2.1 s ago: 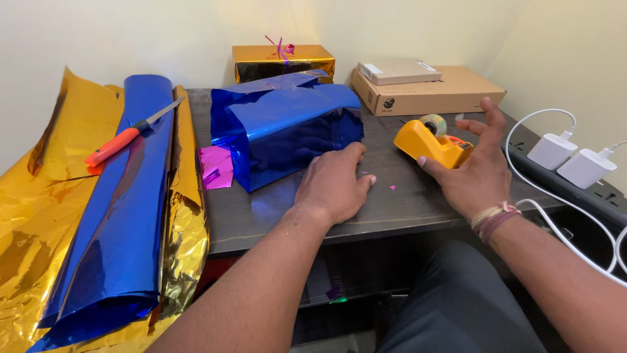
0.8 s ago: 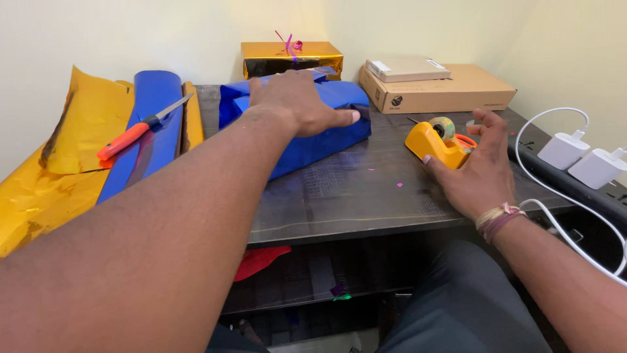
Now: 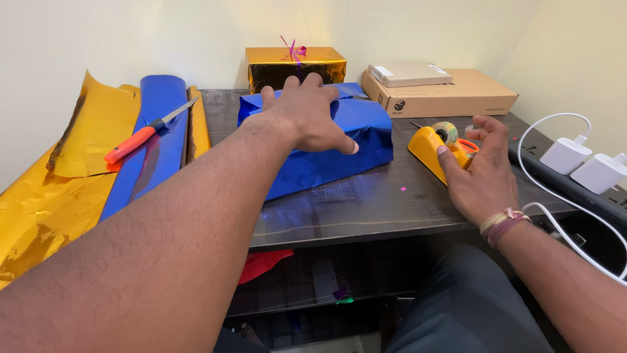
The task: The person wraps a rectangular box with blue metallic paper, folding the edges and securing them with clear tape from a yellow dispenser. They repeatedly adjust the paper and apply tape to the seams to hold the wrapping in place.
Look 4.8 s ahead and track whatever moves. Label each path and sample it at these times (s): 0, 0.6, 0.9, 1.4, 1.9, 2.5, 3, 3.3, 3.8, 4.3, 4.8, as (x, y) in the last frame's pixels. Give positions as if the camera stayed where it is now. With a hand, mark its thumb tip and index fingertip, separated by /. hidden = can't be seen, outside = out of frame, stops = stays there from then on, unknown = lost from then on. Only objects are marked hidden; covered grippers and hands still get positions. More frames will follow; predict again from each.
yellow tape dispenser: (438, 150) (438, 151) (439, 151) (430, 165) stops
piece of clear tape: (469, 128) (466, 129) (466, 129) (385, 81) (349, 98) (347, 100) (354, 93) (357, 94) (346, 99) (343, 103) (345, 104)
left hand: (351, 156)/(334, 94) (350, 157)/(337, 88) (350, 157)/(331, 98) (356, 164)/(333, 104) (358, 166)/(339, 103) (356, 167)/(342, 93) (355, 165)/(341, 106) (354, 165)/(340, 105) (358, 164)/(332, 79) (355, 165)/(335, 82) (354, 167)/(341, 105)
right hand: (443, 152)/(482, 120) (441, 151)/(480, 122) (444, 151)/(480, 122) (424, 88)/(425, 62) (382, 80)/(366, 95) (376, 69)/(356, 91) (375, 71)/(356, 95) (381, 67)/(372, 77) (378, 76)/(364, 91) (372, 79)/(354, 104) (368, 83)/(357, 96)

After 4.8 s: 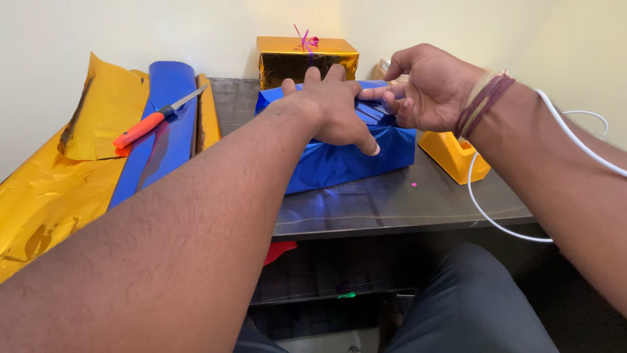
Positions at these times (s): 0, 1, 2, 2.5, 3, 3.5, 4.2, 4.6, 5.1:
box wrapped in blue metallic paper: (338, 136) (339, 134) (339, 131) (335, 126) (331, 128) (327, 127) (321, 112) stops
yellow tape dispenser: (454, 156) (454, 156) (454, 156) (454, 156) (454, 156) (454, 156) (454, 156) (460, 143) (441, 141)
left hand: (369, 159)/(357, 95) (372, 157)/(356, 96) (373, 153)/(348, 73) (376, 145)/(346, 72) (387, 82)/(335, 64) (320, 44)/(309, 53) (411, 170)/(401, 169) (385, 166)/(378, 155) (410, 170)/(382, 134)
right hand: (386, 73)/(374, 86) (393, 104)/(370, 98) (400, 118)/(395, 106) (374, 177)/(377, 160) (372, 174)/(381, 134) (369, 168)/(380, 124) (443, 133)/(474, 97) (452, 168)/(474, 131) (446, 169)/(436, 136)

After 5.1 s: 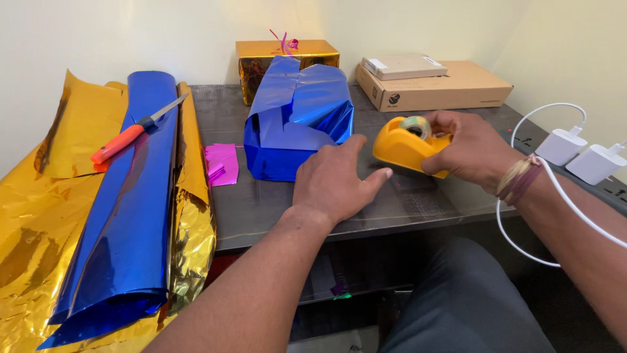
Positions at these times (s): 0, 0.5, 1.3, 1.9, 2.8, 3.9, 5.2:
yellow tape dispenser: (410, 146) (402, 162) (403, 162) (402, 164) (403, 163) (403, 162) (419, 140)
piece of clear tape: hidden hidden hidden (422, 140) (438, 142) (444, 151) (439, 97)
right hand: (427, 169)/(417, 137) (429, 163)/(397, 134) (420, 139)/(423, 149) (428, 130)/(426, 114) (455, 131)/(464, 105) (453, 145)/(455, 127) (419, 163)/(447, 86)

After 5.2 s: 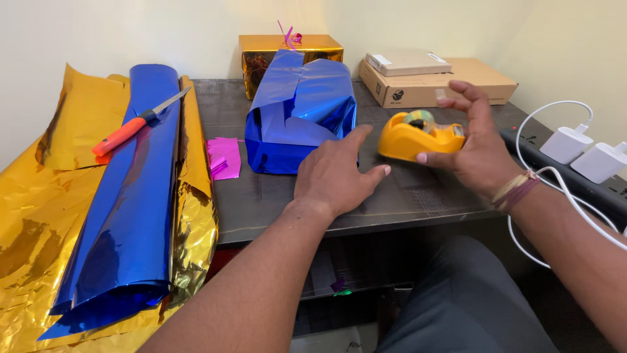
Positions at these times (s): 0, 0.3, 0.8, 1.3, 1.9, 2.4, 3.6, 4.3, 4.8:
box wrapped in blue metallic paper: (301, 114) (301, 114) (301, 114) (301, 114) (300, 113) (300, 114) (300, 122) (316, 124) (350, 136)
yellow tape dispenser: (420, 137) (438, 127) (434, 136) (447, 148) stops
piece of clear tape: (441, 95) (479, 98) (475, 110) (390, 105) (358, 139) (367, 139) (384, 120) (390, 121) (417, 103)
left hand: (385, 171)/(366, 126) (382, 173)/(365, 129) (383, 170)/(369, 126) (380, 137)/(356, 118) (352, 133)/(350, 135) (355, 135)/(352, 133) (333, 91)/(323, 79) (296, 97)/(293, 89) (333, 113)/(326, 105)
right hand: (419, 161)/(449, 84) (431, 147)/(485, 79) (426, 142)/(476, 101) (405, 129)/(416, 101) (374, 153)/(376, 126) (384, 132)/(374, 133) (390, 134)/(389, 132) (394, 137)/(392, 131) (408, 123)/(415, 110)

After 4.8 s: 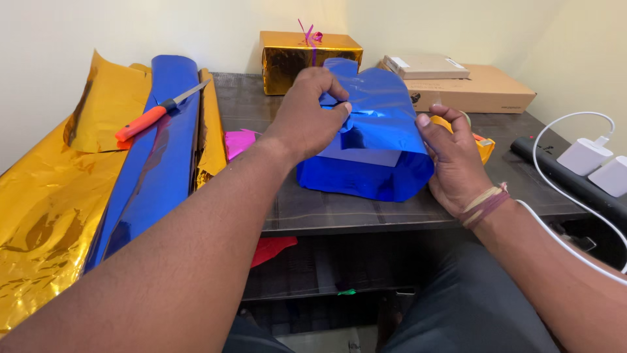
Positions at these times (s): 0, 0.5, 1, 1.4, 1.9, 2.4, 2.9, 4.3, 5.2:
piece of clear tape: (435, 101) (444, 95) (442, 99) (383, 78) (355, 98) (354, 98) (357, 91) (352, 104) (350, 99)
left hand: (349, 107)/(343, 99) (339, 121)/(331, 89) (341, 121)/(332, 93) (342, 122)/(330, 92) (344, 123)/(332, 92) (344, 124)/(332, 92) (343, 125)/(332, 92) (347, 105)/(332, 95) (346, 105)/(332, 98)
right hand: (425, 121)/(432, 108) (422, 129)/(440, 106) (457, 100)/(436, 107) (400, 74)/(391, 83) (366, 96)/(367, 108) (366, 84)/(368, 100) (380, 88)/(379, 102) (367, 103)/(370, 106) (363, 100)/(383, 91)

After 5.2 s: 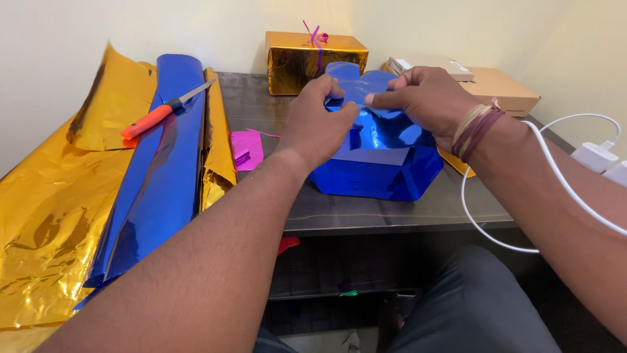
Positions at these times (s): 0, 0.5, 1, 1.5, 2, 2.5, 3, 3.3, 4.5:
box wrapped in blue metallic paper: (375, 134) (375, 134) (375, 133) (377, 134) (372, 136) (368, 130) (366, 127) (362, 124) (376, 126)
left hand: (353, 107)/(338, 100) (353, 106)/(338, 97) (305, 117)/(313, 114) (323, 140)/(319, 125) (330, 139)/(313, 104) (333, 147)/(322, 97) (337, 140)/(307, 110) (342, 145)/(316, 143) (344, 159)/(367, 126)
right hand: (370, 102)/(389, 93) (400, 89)/(405, 76) (440, 113)/(421, 104) (421, 143)/(421, 119) (408, 143)/(416, 119) (398, 153)/(415, 99) (388, 142)/(418, 113) (389, 137)/(418, 127) (392, 132)/(414, 128)

